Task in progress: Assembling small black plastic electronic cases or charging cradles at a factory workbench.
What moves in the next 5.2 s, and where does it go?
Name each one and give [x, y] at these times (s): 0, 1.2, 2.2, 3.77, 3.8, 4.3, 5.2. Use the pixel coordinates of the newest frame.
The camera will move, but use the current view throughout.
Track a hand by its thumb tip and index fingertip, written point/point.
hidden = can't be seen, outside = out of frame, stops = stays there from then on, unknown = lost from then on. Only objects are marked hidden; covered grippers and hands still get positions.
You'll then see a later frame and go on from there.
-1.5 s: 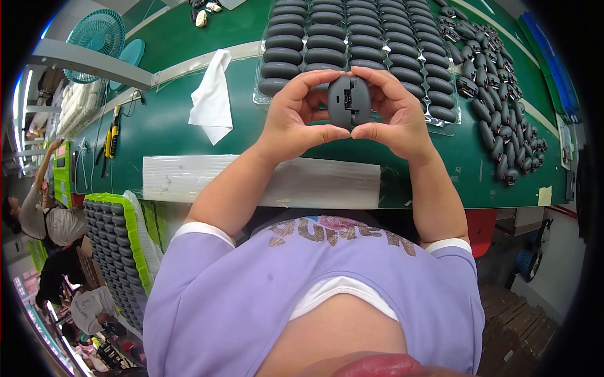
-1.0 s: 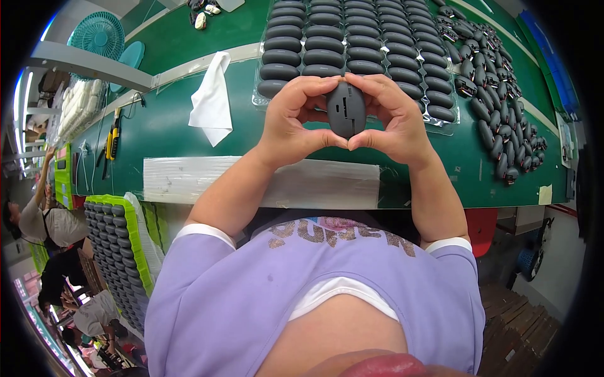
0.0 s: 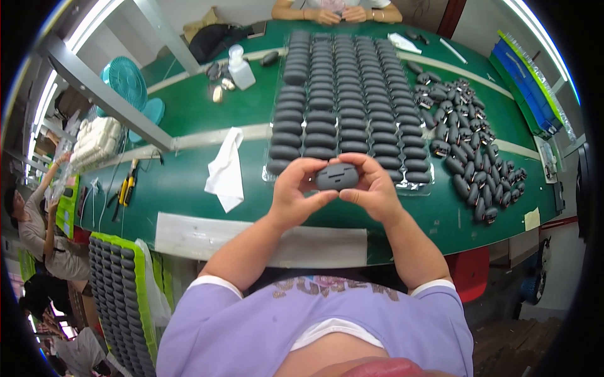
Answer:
black oval earbud case: [337, 177] [358, 197] [345, 196] [333, 181] [336, 181] [334, 178] [332, 178]
left hand: [333, 195]/[325, 165] [366, 228]/[355, 163] [356, 215]/[349, 171] [340, 194]/[329, 158] [340, 195]/[329, 158] [328, 181]/[329, 170] [329, 181]/[329, 176]
right hand: [342, 194]/[340, 157] [375, 151]/[352, 184] [353, 166]/[351, 176] [344, 176]/[342, 173] [345, 174]/[342, 172] [342, 179]/[342, 170] [343, 180]/[342, 175]

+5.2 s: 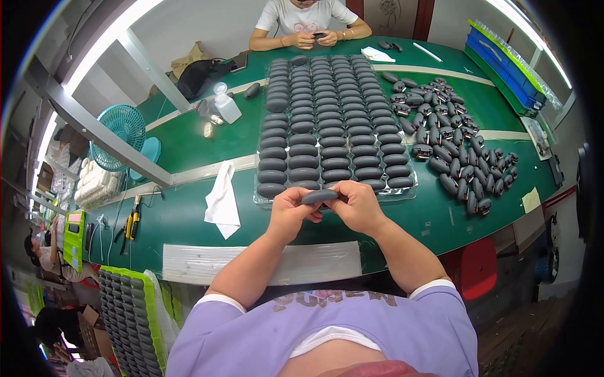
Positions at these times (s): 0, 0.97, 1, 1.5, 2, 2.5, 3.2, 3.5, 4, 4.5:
black oval earbud case: [319, 198] [321, 188] [321, 189] [327, 201] [281, 121] hidden hidden hidden hidden hidden
black lidded case insert with battery: [422, 151] [422, 151] [422, 151] [422, 151] [422, 151] [422, 151] [415, 159] [395, 171] [343, 198] [331, 177]
left hand: [317, 201]/[317, 196] [324, 205]/[319, 190] [323, 205]/[319, 190] [328, 215]/[324, 203] [288, 124]/[282, 113] [276, 109]/[275, 109] [360, 211]/[359, 208] [357, 211]/[355, 209] [339, 187]/[350, 192] [334, 184]/[334, 171]
right hand: [329, 198]/[328, 194] [339, 176]/[327, 191] [343, 173]/[328, 189] [335, 183]/[327, 188] [336, 185]/[333, 180] [334, 191]/[332, 192] [416, 165]/[418, 153] [423, 149]/[427, 143] [340, 166]/[338, 169] [337, 187]/[338, 169]

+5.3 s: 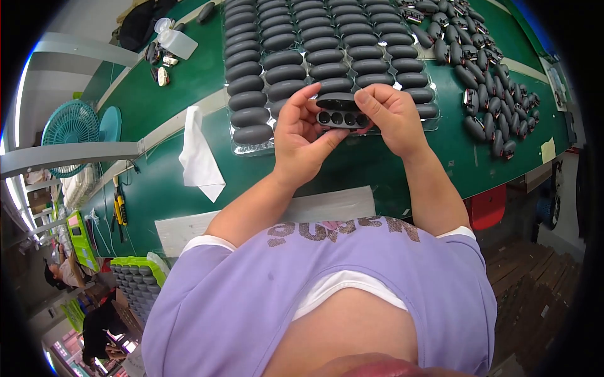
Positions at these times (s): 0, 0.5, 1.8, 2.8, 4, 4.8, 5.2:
black lidded case insert with battery: [342, 112] [342, 117] [344, 115] [371, 77] [378, 67] [374, 74] [373, 81]
black oval case shell: [335, 103] [335, 103] [335, 103] [335, 103] [328, 166] stops
left hand: [345, 134]/[319, 87] [345, 139]/[318, 89] [325, 106]/[348, 107] [288, 132]/[278, 116] [320, 177]/[308, 164] [345, 120]/[343, 116] [350, 126]/[350, 118]
right hand: [357, 95]/[353, 108] [363, 104]/[357, 109] [342, 138]/[348, 91] [375, 90]/[371, 59] [376, 76]/[378, 51] [373, 83]/[373, 57] [374, 89]/[373, 62]

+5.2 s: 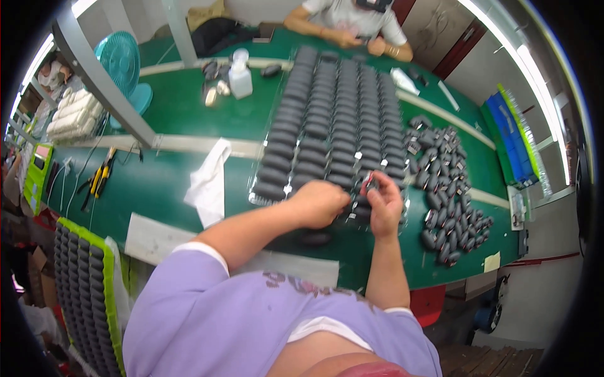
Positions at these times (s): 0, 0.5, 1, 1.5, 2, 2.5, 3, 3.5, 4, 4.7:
black lidded case insert with battery: [371, 186] [367, 186] [368, 185] [368, 183] [365, 187] [368, 187] [355, 198] [357, 200] [358, 201] [351, 206]
black oval case shell: [316, 130] [316, 130] [316, 130] [321, 124] [326, 118] [337, 177] [337, 192] [340, 198] [341, 199] [340, 205]
left hand: [339, 212]/[340, 207] [340, 213]/[342, 208] [347, 182]/[347, 174] [323, 132]/[326, 120] [322, 126]/[322, 114] [332, 177]/[340, 165] [337, 209]/[345, 170] [338, 217]/[347, 176] [338, 216]/[349, 177] [337, 218]/[345, 180]
right hand: [369, 191]/[375, 172] [365, 197]/[372, 174] [366, 196]/[374, 173] [365, 191]/[374, 169] [361, 198]/[373, 174] [366, 200]/[375, 169] [348, 218]/[362, 177] [348, 222]/[362, 179] [351, 223]/[363, 180] [346, 229]/[357, 183]

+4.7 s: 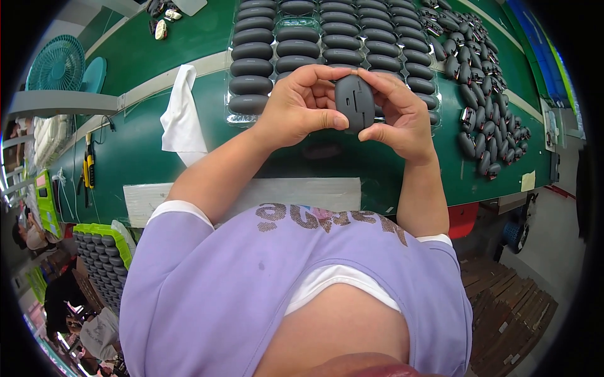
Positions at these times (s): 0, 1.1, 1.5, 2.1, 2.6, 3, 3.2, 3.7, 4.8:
black lidded case insert with battery: [362, 104] [378, 116] [358, 142] [357, 117] [355, 99] [357, 87] [360, 90] [352, 75] [354, 79]
black oval case shell: [347, 104] [369, 116] [355, 146] [352, 121] [350, 103] [352, 97] [351, 97] [351, 89] [347, 90]
left hand: [345, 122]/[347, 70] [368, 136]/[360, 101] [379, 172]/[378, 99] [361, 130]/[359, 82] [357, 115]/[353, 78] [355, 115]/[350, 67] [351, 107]/[349, 72] [342, 80]/[342, 75] [348, 99]/[346, 86]
right hand: [361, 136]/[365, 71] [414, 85]/[375, 101] [385, 82]/[345, 105] [351, 95]/[353, 94] [357, 109]/[360, 88] [377, 83]/[363, 87] [364, 93]/[360, 87] [357, 96]/[358, 74] [358, 90]/[353, 85]

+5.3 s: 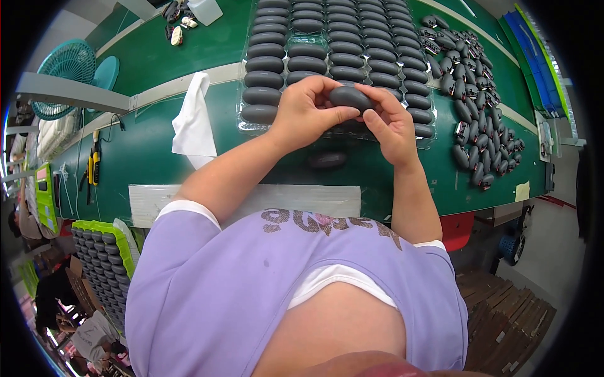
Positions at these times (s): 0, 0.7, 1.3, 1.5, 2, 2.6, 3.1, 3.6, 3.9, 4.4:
black lidded case insert with battery: [350, 98] [322, 54] hidden hidden hidden hidden hidden hidden hidden hidden
black oval case shell: [347, 103] [320, 58] hidden hidden hidden hidden hidden hidden hidden hidden
black lidded case insert with battery: [461, 156] [461, 156] [461, 156] [459, 153] [392, 167] [370, 164] [367, 166] [365, 157] [356, 164] [340, 131]
left hand: [350, 114]/[344, 90] [329, 62]/[321, 42] [294, 34]/[294, 28] [312, 67]/[309, 61] [371, 162]/[373, 146] [350, 163]/[351, 145] [346, 168]/[352, 148] [350, 141]/[345, 144] [342, 135]/[346, 144] [322, 100]/[335, 108]
right hand: [365, 110]/[360, 86] [374, 99]/[369, 88] [418, 106]/[420, 101] [452, 153]/[463, 143] [403, 154]/[394, 133] [388, 163]/[383, 139] [379, 174]/[383, 143] [379, 142]/[366, 136] [357, 127]/[352, 129] [331, 147]/[340, 101]

